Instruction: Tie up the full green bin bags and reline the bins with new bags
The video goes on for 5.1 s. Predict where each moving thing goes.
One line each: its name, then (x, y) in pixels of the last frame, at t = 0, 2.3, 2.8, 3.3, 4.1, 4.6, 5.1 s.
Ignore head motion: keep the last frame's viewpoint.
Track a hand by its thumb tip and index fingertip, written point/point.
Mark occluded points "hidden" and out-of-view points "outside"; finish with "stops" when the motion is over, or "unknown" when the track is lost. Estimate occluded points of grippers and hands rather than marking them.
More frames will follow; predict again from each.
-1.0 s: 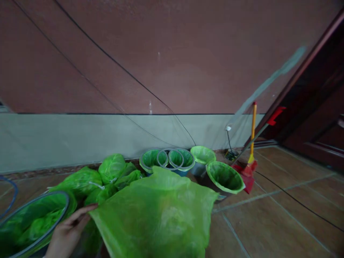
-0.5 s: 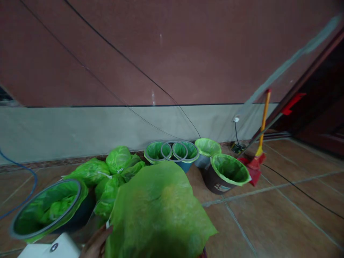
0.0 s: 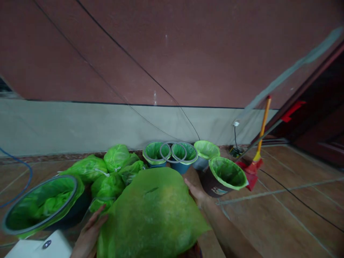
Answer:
green plastic bin bag: (152, 214) (149, 187) (154, 188) (158, 187) (158, 181) stops
left hand: (111, 216)/(106, 205) (134, 166)/(132, 167) (145, 170)/(145, 170) (155, 180)/(156, 176) (155, 174)/(153, 175) (142, 184)/(143, 186) (148, 182)/(143, 177)

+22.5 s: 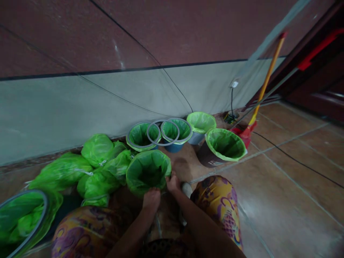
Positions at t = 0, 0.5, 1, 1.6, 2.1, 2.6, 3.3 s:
green plastic bin bag: (149, 173) (149, 174) (148, 177) (147, 179) (149, 179) (149, 181) (150, 182)
left hand: (156, 194)/(159, 194) (150, 199)/(154, 199) (156, 192)/(159, 182) (160, 189)/(162, 190) (143, 177)/(141, 172) (130, 176)/(129, 174) (139, 163)/(140, 161)
right hand: (167, 177)/(169, 172) (168, 179)/(168, 175) (177, 174)/(174, 174) (168, 179)/(167, 174) (172, 161)/(168, 164) (163, 166)/(167, 160) (160, 162)/(159, 160)

